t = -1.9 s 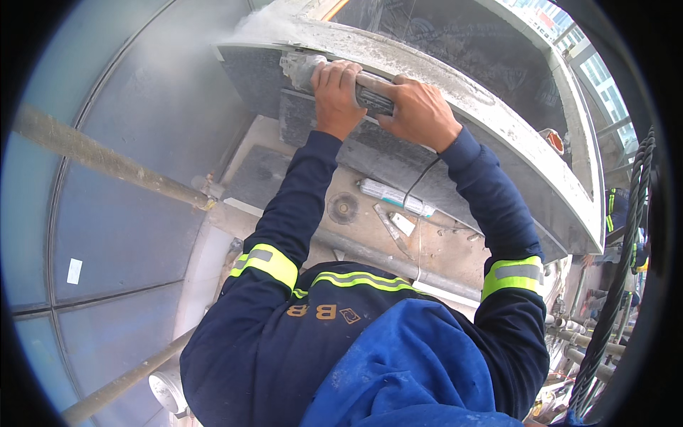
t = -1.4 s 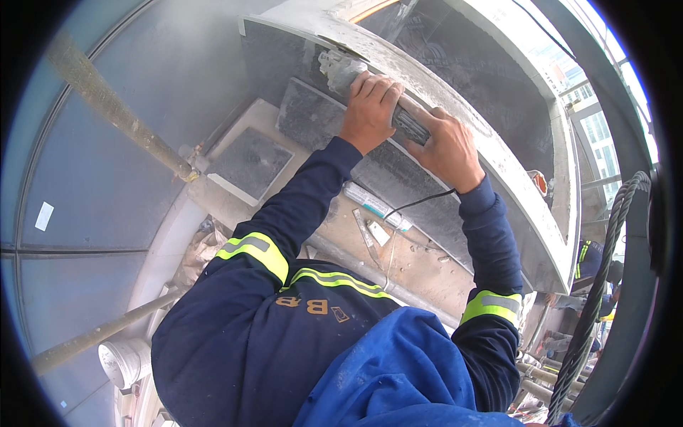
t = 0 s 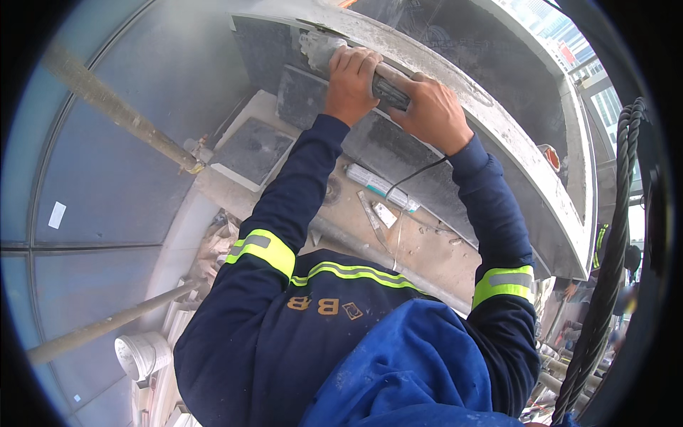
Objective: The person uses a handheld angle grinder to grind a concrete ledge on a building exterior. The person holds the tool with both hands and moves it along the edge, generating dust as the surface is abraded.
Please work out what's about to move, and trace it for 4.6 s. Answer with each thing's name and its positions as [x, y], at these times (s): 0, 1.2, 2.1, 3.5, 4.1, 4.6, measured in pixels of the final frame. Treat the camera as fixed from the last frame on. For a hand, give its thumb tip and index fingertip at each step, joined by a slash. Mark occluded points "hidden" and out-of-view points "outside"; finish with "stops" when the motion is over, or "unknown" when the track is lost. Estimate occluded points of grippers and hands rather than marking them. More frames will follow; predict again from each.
gray corded angle grinder: [376, 79] [362, 68] [381, 78] [384, 82] [371, 74] [392, 86]
left hand: [377, 88]/[381, 59] [362, 77]/[364, 46] [383, 86]/[387, 57] [386, 85]/[391, 60] [372, 80]/[374, 51] [392, 93]/[398, 65]
right hand: [397, 109]/[385, 76] [380, 94]/[369, 63] [404, 109]/[390, 73] [408, 113]/[395, 77] [390, 101]/[381, 72] [415, 120]/[403, 84]

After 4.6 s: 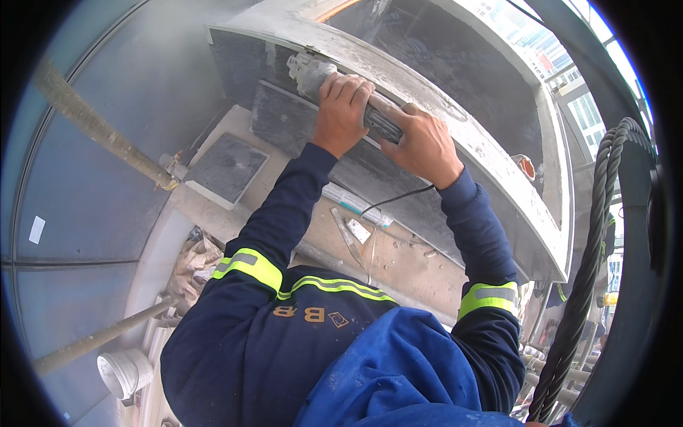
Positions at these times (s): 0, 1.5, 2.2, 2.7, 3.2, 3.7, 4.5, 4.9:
gray corded angle grinder: [366, 108] [372, 111] [354, 99] [365, 106] [371, 111] [356, 98] [376, 112] [365, 103]
left hand: [366, 114]/[373, 86] [371, 115]/[379, 89] [352, 105]/[358, 77] [364, 112]/[371, 84] [369, 113]/[377, 87] [355, 104]/[361, 76] [375, 115]/[381, 88] [364, 109]/[370, 83]
right hand: [388, 143]/[377, 107] [393, 148]/[382, 108] [373, 127]/[361, 94] [384, 141]/[376, 103] [391, 143]/[379, 104] [376, 130]/[366, 97] [394, 145]/[388, 112] [384, 137]/[375, 103]

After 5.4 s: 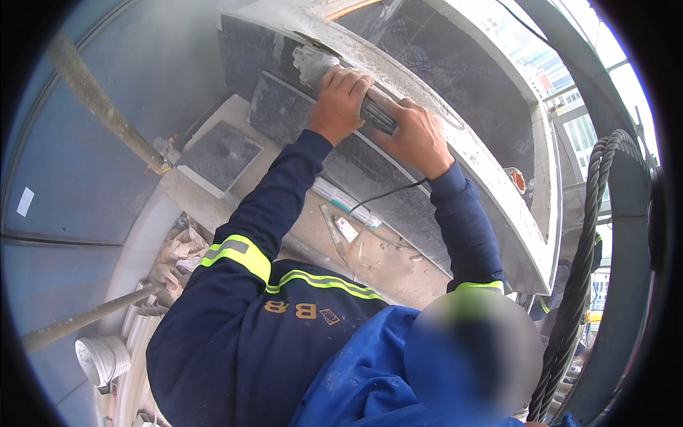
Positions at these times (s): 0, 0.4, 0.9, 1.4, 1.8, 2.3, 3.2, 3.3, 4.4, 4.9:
gray corded angle grinder: [365, 100] [381, 114] [366, 101] [373, 105] [384, 116] [369, 103] [384, 117] [382, 115] [391, 121] [378, 109]
left hand: [362, 109]/[373, 80] [377, 120]/[390, 94] [365, 111]/[375, 82] [370, 116]/[380, 86] [381, 124]/[392, 95] [366, 111]/[377, 84] [379, 123]/[393, 98] [378, 121]/[391, 95] [385, 128]/[399, 103] [374, 116]/[385, 90]
right hand: [379, 135]/[375, 99] [397, 148]/[388, 107] [382, 135]/[373, 94] [388, 139]/[380, 103] [399, 150]/[390, 109] [386, 138]/[379, 100] [399, 151]/[391, 109] [398, 149]/[389, 107] [405, 157]/[400, 115] [393, 145]/[385, 104]

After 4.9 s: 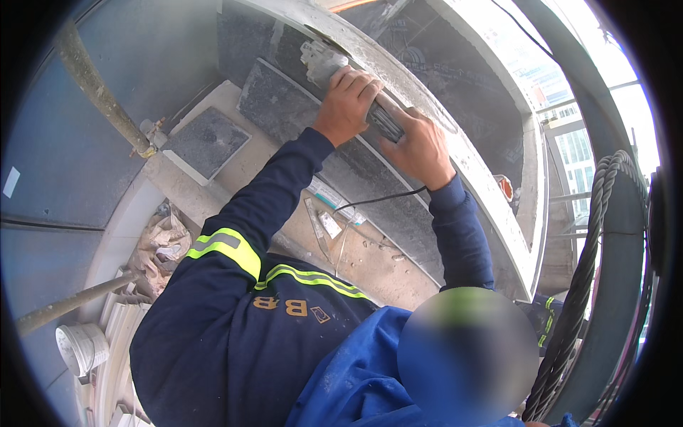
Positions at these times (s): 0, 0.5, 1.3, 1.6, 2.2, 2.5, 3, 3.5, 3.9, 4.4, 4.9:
gray corded angle grinder: [372, 104] [371, 101] [377, 110] [367, 101] [385, 121] [381, 117] [367, 101] [391, 124] [382, 117] [373, 106] [393, 129]
left hand: [368, 111]/[382, 85] [367, 113]/[382, 85] [372, 115]/[388, 92] [364, 110]/[378, 82] [380, 125]/[396, 102] [377, 120]/[393, 98] [366, 112]/[379, 83] [384, 128]/[401, 104] [379, 122]/[394, 98] [370, 116]/[384, 87] [388, 132]/[404, 108]
right hand: [385, 140]/[380, 99] [384, 139]/[380, 99] [390, 146]/[385, 104] [380, 137]/[378, 100] [398, 158]/[395, 118] [394, 153]/[391, 111] [381, 139]/[379, 101] [398, 160]/[402, 120] [396, 154]/[393, 113] [386, 144]/[385, 105] [404, 166]/[405, 129]

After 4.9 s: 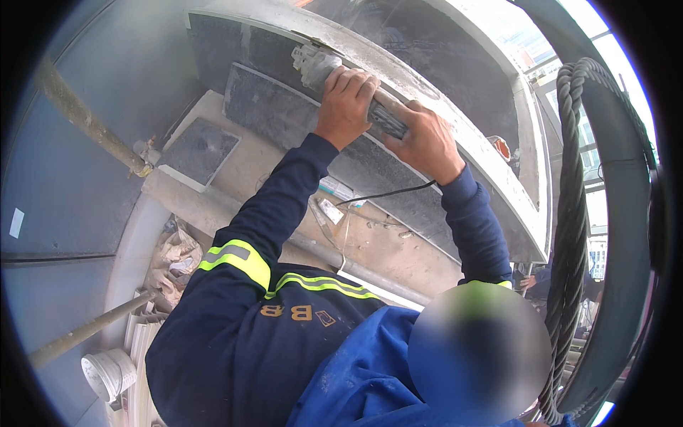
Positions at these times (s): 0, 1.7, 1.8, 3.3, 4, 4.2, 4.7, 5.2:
gray corded angle grinder: [370, 104] [357, 100] [357, 100] [357, 95] [377, 108] [373, 105] [359, 93] [381, 108]
left hand: [367, 108]/[377, 81] [358, 99]/[366, 78] [357, 100]/[364, 78] [357, 100]/[365, 75] [377, 106]/[384, 87] [373, 102]/[380, 85] [358, 100]/[368, 73] [379, 116]/[390, 90]
right hand: [387, 138]/[382, 102] [381, 131]/[372, 98] [380, 131]/[371, 98] [378, 127]/[370, 95] [395, 143]/[390, 107] [392, 138]/[385, 105] [378, 126]/[372, 92] [400, 144]/[393, 105]

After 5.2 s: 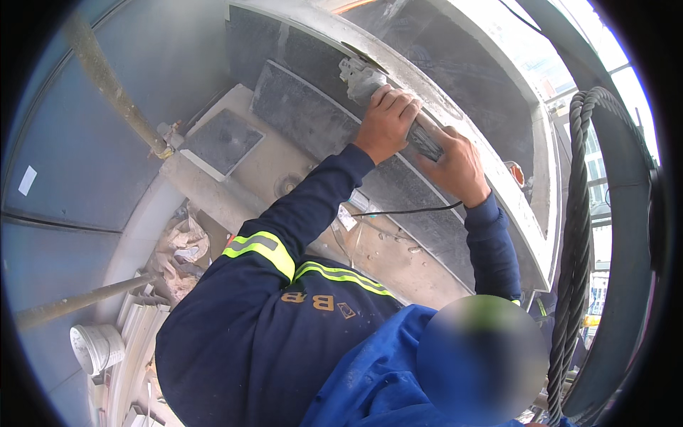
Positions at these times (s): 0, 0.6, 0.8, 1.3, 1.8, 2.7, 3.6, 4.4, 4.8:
gray corded angle grinder: [409, 122] [397, 107] [392, 102] [404, 114] [398, 111] [403, 118] stops
left hand: [405, 129]/[419, 105] [394, 116]/[406, 91] [390, 112]/[401, 86] [398, 120]/[411, 95] [394, 117]/[407, 94] [402, 116]/[413, 99] [401, 123]/[414, 100] stops
right hand: [423, 158]/[420, 120] [411, 141]/[404, 98] [408, 136]/[401, 95] [419, 148]/[413, 106] [414, 144]/[409, 104] [419, 151]/[415, 115] [420, 151]/[418, 122] [417, 152]/[414, 118] [416, 150]/[412, 116]

